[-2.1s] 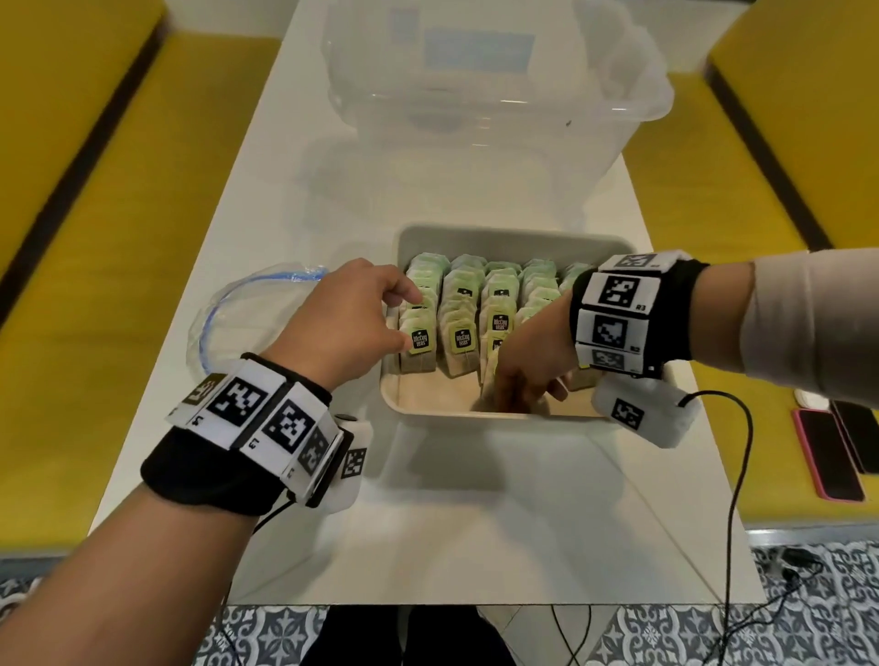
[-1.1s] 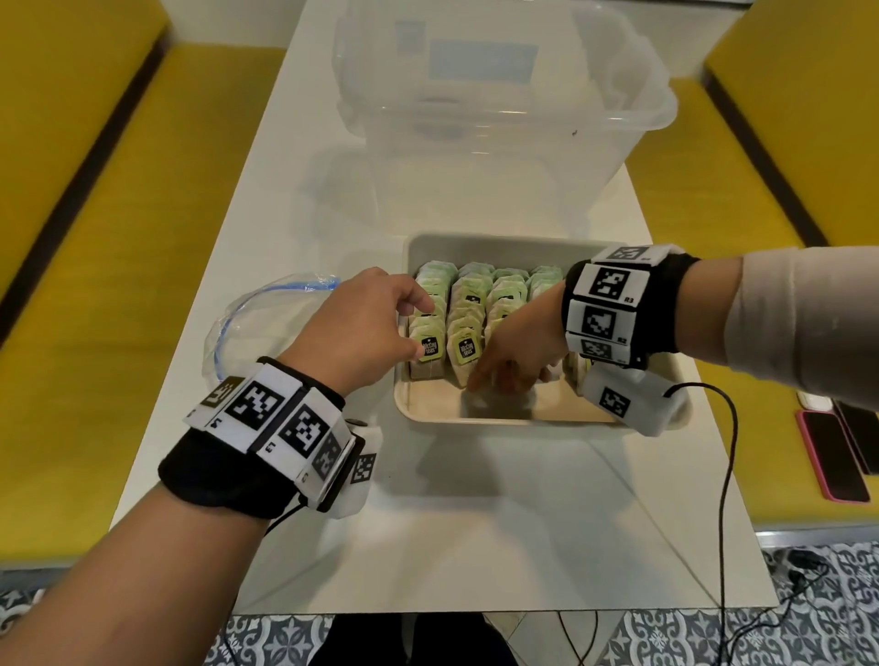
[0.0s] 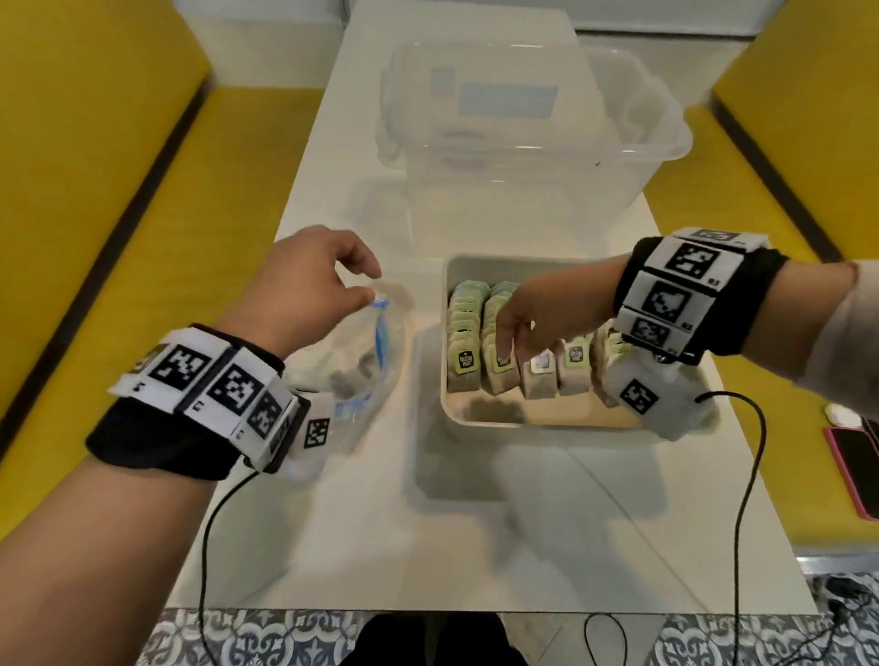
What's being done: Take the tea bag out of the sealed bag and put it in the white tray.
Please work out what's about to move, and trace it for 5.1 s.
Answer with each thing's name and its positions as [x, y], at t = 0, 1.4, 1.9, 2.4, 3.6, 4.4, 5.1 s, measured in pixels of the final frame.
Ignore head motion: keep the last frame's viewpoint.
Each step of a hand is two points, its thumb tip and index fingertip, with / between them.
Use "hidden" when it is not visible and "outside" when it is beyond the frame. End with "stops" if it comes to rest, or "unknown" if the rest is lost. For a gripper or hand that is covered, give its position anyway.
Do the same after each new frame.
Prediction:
clear zip bag with blue seal: [352, 360] [305, 408] [308, 404] [332, 408] [386, 336] stops
tea bag with green tag: hidden hidden hidden hidden [369, 300] [545, 288] [597, 288]
tea bag with green tag: hidden hidden hidden hidden [310, 301] [490, 313] [557, 299]
left hand: [375, 289]/[380, 272] [301, 416]/[292, 390] [319, 387]/[318, 354] [302, 393]/[307, 367] [338, 290]/[343, 283] [482, 312]/[502, 306] [544, 300]/[563, 286]
right hand: [519, 353]/[502, 358] [318, 424]/[345, 396] [331, 403]/[353, 387] [354, 435]/[367, 417] [341, 308]/[361, 311] [518, 288]/[532, 288] [614, 302]/[574, 273]

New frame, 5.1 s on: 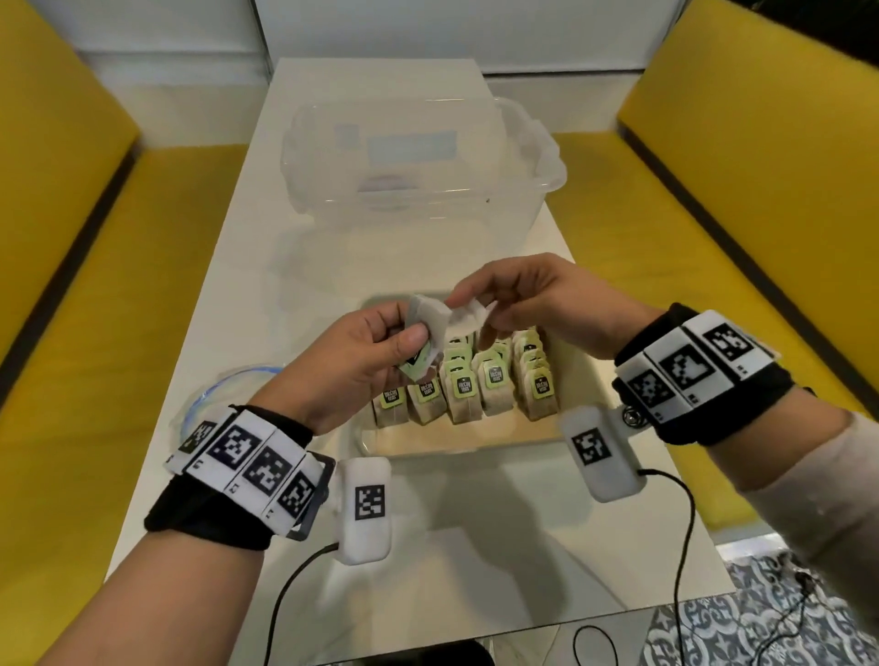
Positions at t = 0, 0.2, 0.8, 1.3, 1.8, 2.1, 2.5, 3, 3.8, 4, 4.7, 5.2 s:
clear zip bag with blue seal: [231, 398] [231, 398] [231, 398] [231, 398] [231, 398] [231, 398] [231, 398] [231, 398] [231, 398] [231, 398] [179, 484] [195, 467]
tea bag with green tag: [468, 319] [468, 322] [506, 391] [503, 393] stops
tea bag with green tag: [423, 335] [428, 341] [407, 353] [412, 359] [431, 346] [437, 329] [451, 362] [469, 403] [461, 400] stops
tea bag with green tag: hidden hidden hidden hidden hidden hidden hidden hidden [283, 413] [281, 414] [270, 416] [263, 418]
left hand: [425, 335]/[448, 318] [437, 341]/[448, 330] [409, 351]/[408, 341] [417, 355]/[410, 348] [447, 368]/[430, 331] [444, 334]/[428, 305] [450, 368]/[439, 313] [394, 364]/[397, 326] [262, 357]/[259, 334] [249, 405]/[240, 362] [219, 414]/[230, 397] [226, 401]/[228, 368]
right hand: [494, 327]/[449, 307] [473, 332]/[458, 316] [497, 379]/[493, 369] [496, 379]/[494, 370] [443, 373]/[431, 333] [451, 353]/[448, 332] [453, 346]/[455, 339] [483, 384]/[473, 390] [359, 360]/[362, 355] [254, 410]/[249, 416] [278, 432]/[280, 423] [280, 401]/[265, 382]

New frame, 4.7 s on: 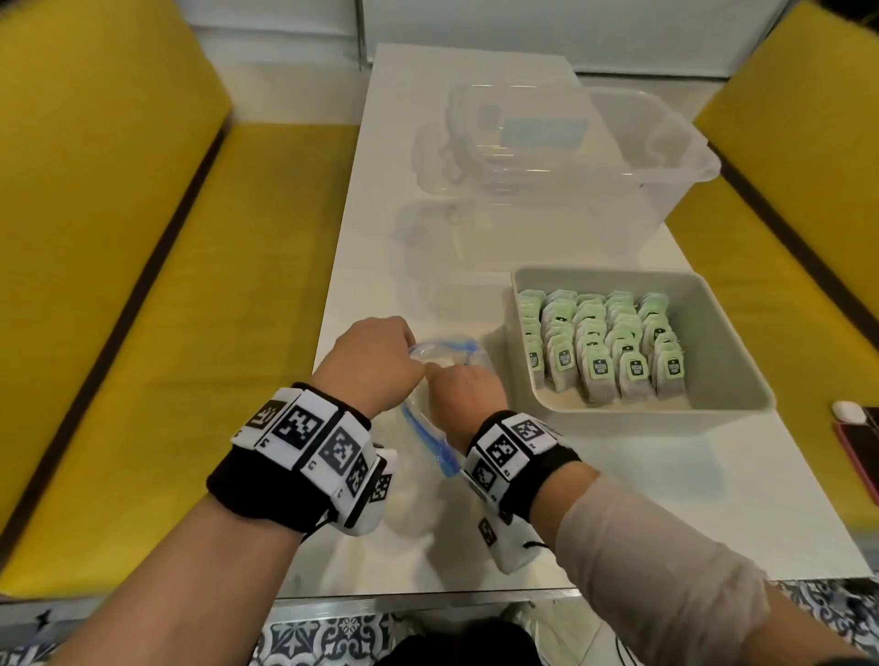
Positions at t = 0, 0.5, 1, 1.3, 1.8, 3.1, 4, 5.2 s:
clear zip bag with blue seal: [434, 401] [434, 391] [478, 367] stops
tea bag with green tag: [456, 362] [453, 362] [464, 277] [487, 284] [528, 291] [553, 277] [542, 374] [536, 373]
left hand: [412, 356]/[412, 343] [411, 345]/[405, 317] [478, 273]/[486, 284] [480, 266]/[495, 264] [514, 280]/[519, 286] [548, 303]/[550, 264] [533, 371]/[529, 334] [539, 351]/[524, 331]
right hand: [437, 383]/[430, 376] [471, 348]/[457, 330] [479, 287]/[487, 248] [508, 269]/[511, 248] [537, 277]/[540, 254] [571, 260]/[577, 256] [548, 354]/[541, 351] [572, 371]/[540, 388]

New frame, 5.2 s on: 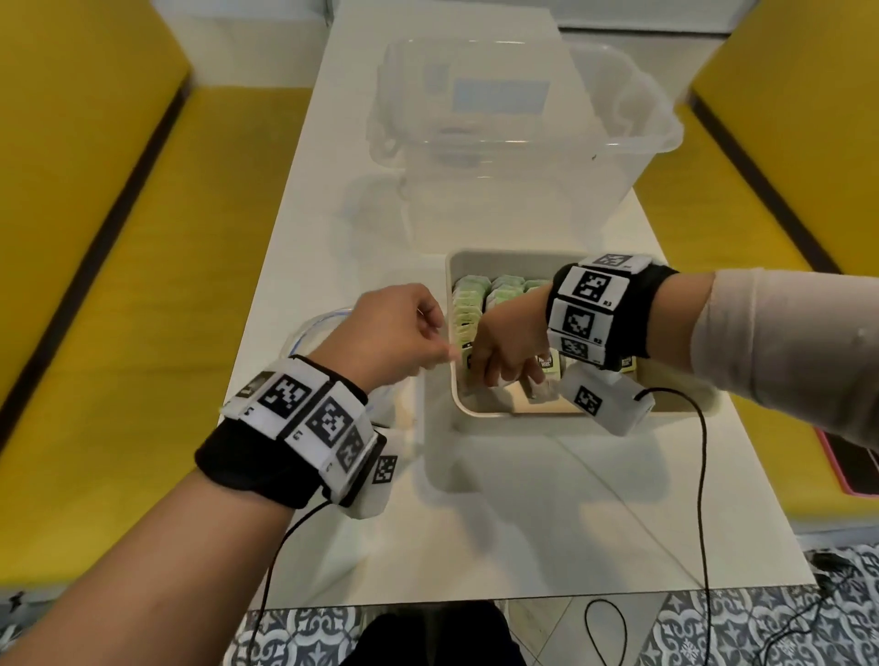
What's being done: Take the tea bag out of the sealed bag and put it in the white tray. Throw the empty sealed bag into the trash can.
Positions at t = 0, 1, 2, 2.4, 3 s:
clear zip bag with blue seal: [319, 336] [350, 258] [486, 285] [553, 308] outside
left hand: [459, 349]/[444, 326] [324, 208]/[389, 243] [444, 262]/[482, 256] [515, 276]/[530, 293] outside
right hand: [506, 367]/[474, 385] [386, 333]/[352, 266] [592, 237]/[527, 254] [555, 308]/[562, 276] outside

